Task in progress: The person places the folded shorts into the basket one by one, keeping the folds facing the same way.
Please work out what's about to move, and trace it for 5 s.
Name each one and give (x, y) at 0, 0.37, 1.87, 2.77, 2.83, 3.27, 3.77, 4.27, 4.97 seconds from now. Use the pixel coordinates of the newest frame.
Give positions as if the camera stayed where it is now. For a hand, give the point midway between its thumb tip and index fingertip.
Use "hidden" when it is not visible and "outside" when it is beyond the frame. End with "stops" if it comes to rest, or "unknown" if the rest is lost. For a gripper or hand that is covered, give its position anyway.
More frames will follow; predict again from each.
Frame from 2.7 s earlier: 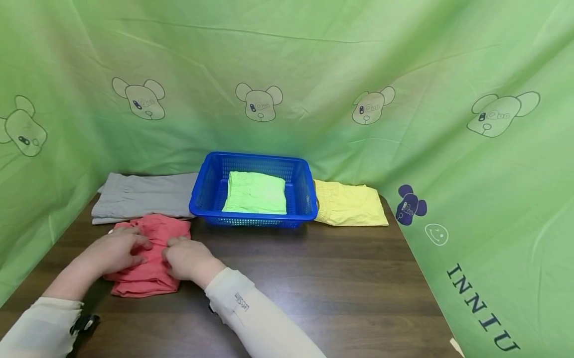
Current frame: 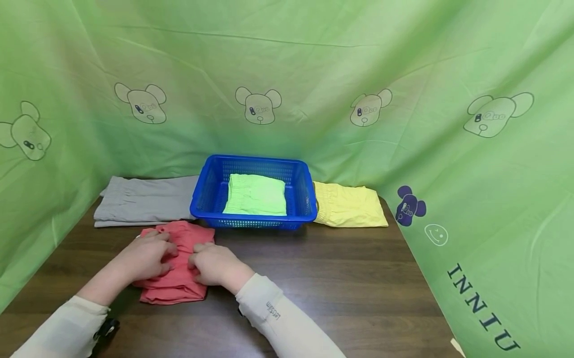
folded coral red shorts: (178, 262) (183, 262) (203, 262) (215, 264) (216, 263) (221, 264) (226, 264) (233, 264) (243, 265)
left hand: (176, 266) (180, 266) (202, 266) (214, 267) (215, 267) (219, 268) (223, 268) (231, 268) (244, 267)
right hand: (197, 277) (202, 278) (225, 279) (237, 279) (238, 279) (242, 279) (247, 279) (254, 279) (265, 278)

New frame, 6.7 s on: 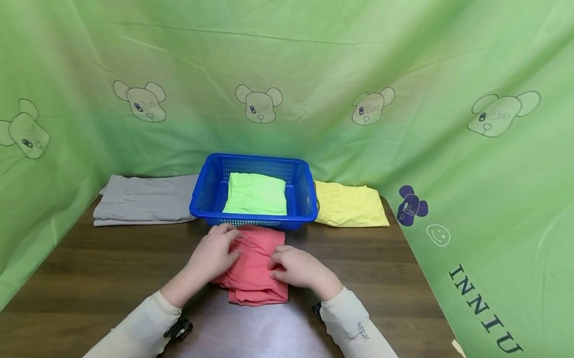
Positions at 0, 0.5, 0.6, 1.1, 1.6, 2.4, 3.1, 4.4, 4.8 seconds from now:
left hand: (246, 246) (232, 242) (231, 243) (229, 242) (225, 244) (233, 246) (236, 245) (244, 240) (245, 237)
right hand: (276, 275) (275, 265) (277, 262) (288, 254) (288, 258) (288, 258) (288, 255) (286, 250) (285, 251)

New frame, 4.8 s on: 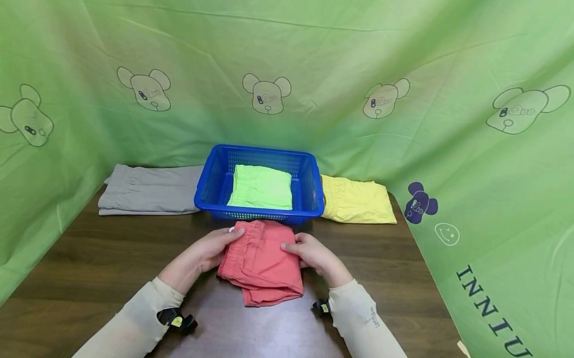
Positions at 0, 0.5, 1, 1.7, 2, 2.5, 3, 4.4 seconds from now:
folded coral red shorts: (263, 261) (263, 258) (264, 258) (265, 255) (265, 256) (267, 255) (268, 254) (268, 231)
left hand: (250, 232) (254, 229) (251, 230) (249, 232) (245, 230) (248, 235) (252, 239) (249, 203)
right hand: (290, 247) (285, 246) (287, 245) (291, 239) (292, 238) (295, 235) (297, 230) (298, 209)

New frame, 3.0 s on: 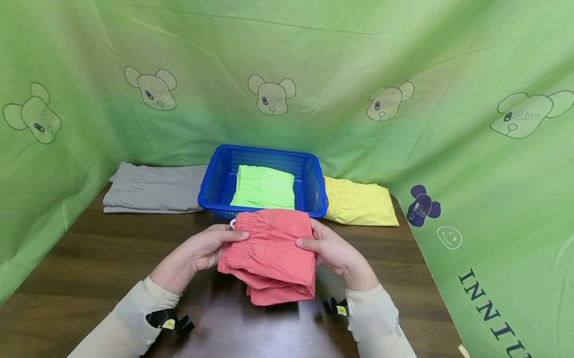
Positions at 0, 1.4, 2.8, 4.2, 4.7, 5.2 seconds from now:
folded coral red shorts: (271, 254) (271, 231) (270, 197) (267, 174) stops
left hand: (255, 238) (253, 203) (252, 180) (250, 155) (252, 152) (252, 157)
right hand: (300, 231) (302, 210) (299, 188) (296, 167) (295, 167) (295, 172)

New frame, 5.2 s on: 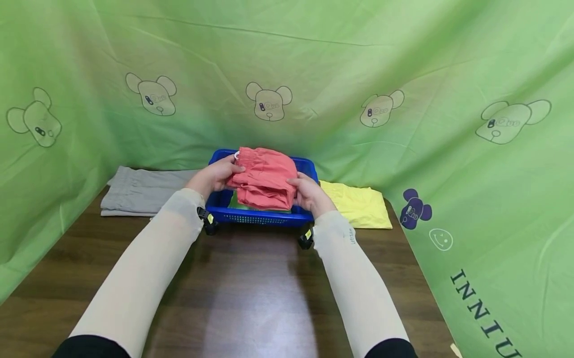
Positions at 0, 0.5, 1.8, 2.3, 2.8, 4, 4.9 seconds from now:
left hand: (249, 161) (247, 167) (247, 175) (246, 177) (245, 180) (239, 189) (237, 190)
right hand: (291, 175) (289, 181) (288, 189) (288, 193) (290, 194) stops

